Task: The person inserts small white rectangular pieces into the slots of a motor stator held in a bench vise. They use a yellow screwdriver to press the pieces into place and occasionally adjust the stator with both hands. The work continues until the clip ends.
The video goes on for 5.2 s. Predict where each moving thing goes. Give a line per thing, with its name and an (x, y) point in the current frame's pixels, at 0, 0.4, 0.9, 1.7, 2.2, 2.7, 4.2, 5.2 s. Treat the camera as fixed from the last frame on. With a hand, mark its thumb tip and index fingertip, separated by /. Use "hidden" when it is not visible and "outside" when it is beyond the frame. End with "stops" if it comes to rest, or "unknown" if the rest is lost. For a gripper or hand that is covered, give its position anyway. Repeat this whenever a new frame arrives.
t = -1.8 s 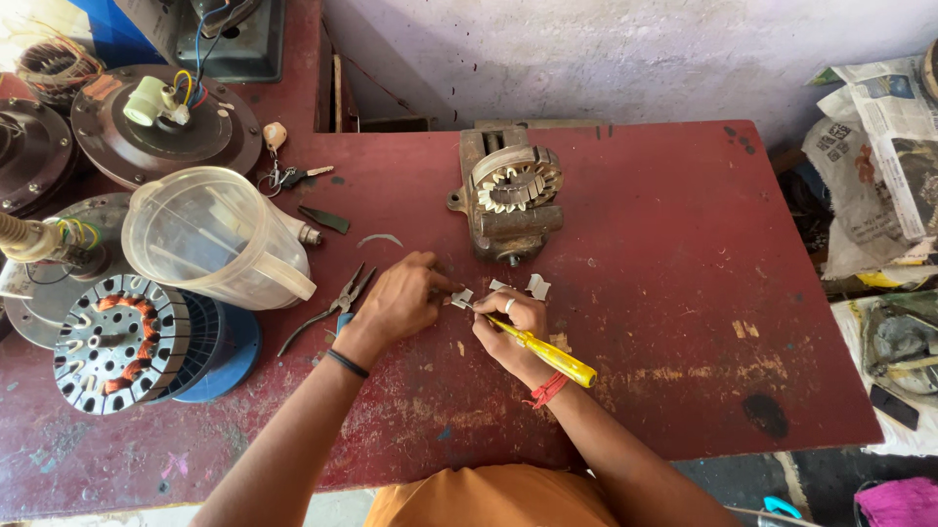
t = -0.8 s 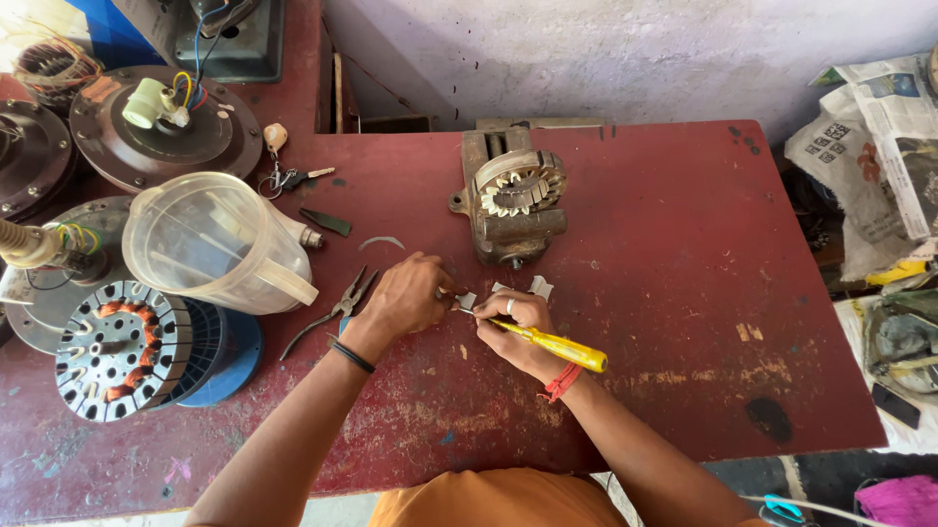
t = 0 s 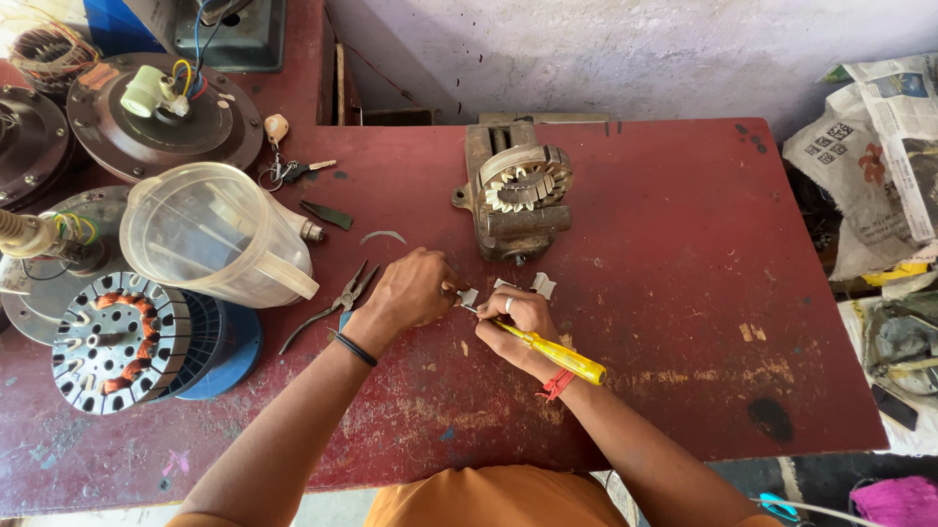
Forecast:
small white rectangular insulation piece: (467, 297) (466, 297) (448, 300) (464, 284) (462, 288) (460, 309) (461, 310) (449, 299)
left hand: (451, 298)/(456, 289) (450, 298)/(459, 287) (431, 294)/(451, 284) (462, 292)/(467, 277) (460, 293)/(462, 279) (457, 314)/(461, 298) (450, 310)/(460, 301) (446, 307)/(445, 290)
right hand: (482, 322)/(486, 318) (484, 324)/(492, 320) (493, 310)/(496, 308) (498, 300)/(502, 294) (490, 306)/(490, 296) (485, 317)/(485, 312) (483, 327)/(493, 324) (491, 321)/(494, 321)

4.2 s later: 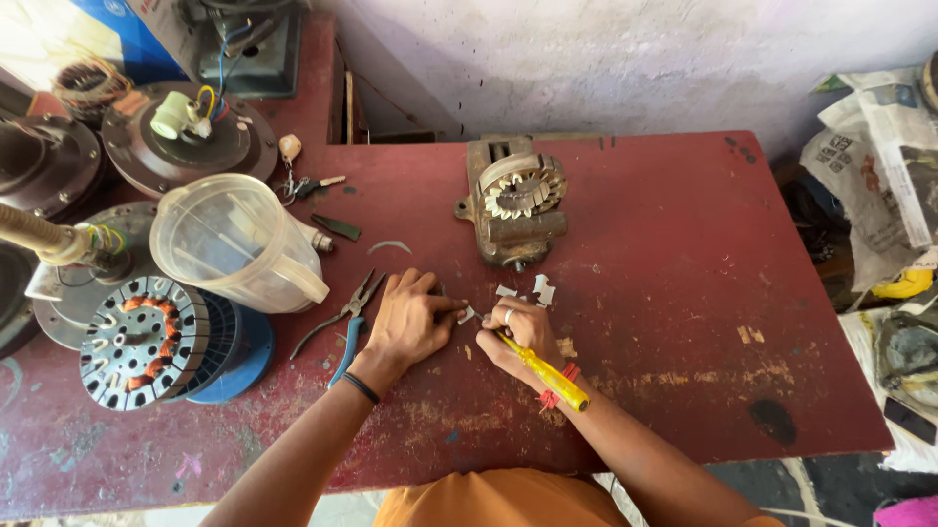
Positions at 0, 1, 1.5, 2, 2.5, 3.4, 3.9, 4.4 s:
yellow screwdriver: (532, 360) (540, 359) (540, 360) (531, 361) (526, 359) (515, 356) (524, 361) (652, 249)
left hand: (455, 314)/(464, 306) (451, 312)/(449, 295) (453, 312)/(473, 297) (458, 308)/(460, 288) (456, 302)/(466, 291) (441, 302)/(461, 291) (442, 298)/(461, 292) (459, 308)/(464, 288)
right hand: (486, 330)/(495, 327) (494, 324)/(497, 324) (488, 326)/(488, 322) (478, 332)/(478, 326) (478, 332)/(477, 324) (469, 330)/(473, 321) (479, 336)/(483, 328) (632, 273)/(630, 278)

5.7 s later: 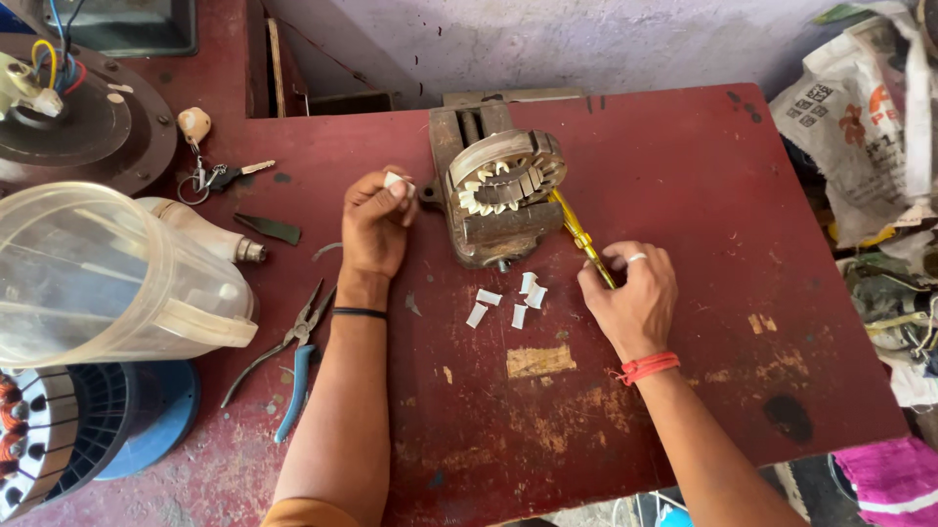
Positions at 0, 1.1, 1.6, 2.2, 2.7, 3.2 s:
yellow screwdriver: (582, 240) hidden (636, 278) stops
small white rectangular insulation piece: (394, 181) (469, 183) (543, 163) (560, 176) (665, 134) (613, 216)
left hand: (403, 183)/(404, 189) (451, 200)/(457, 195) (523, 194)/(533, 142) (543, 183)/(550, 153) (541, 209)/(521, 100) (445, 167)/(457, 157)
right hand: (592, 265)/(608, 260) (473, 196)/(472, 192) (548, 175)/(558, 143) (567, 192)/(566, 150) (684, 146)/(689, 144) (614, 221)/(628, 214)

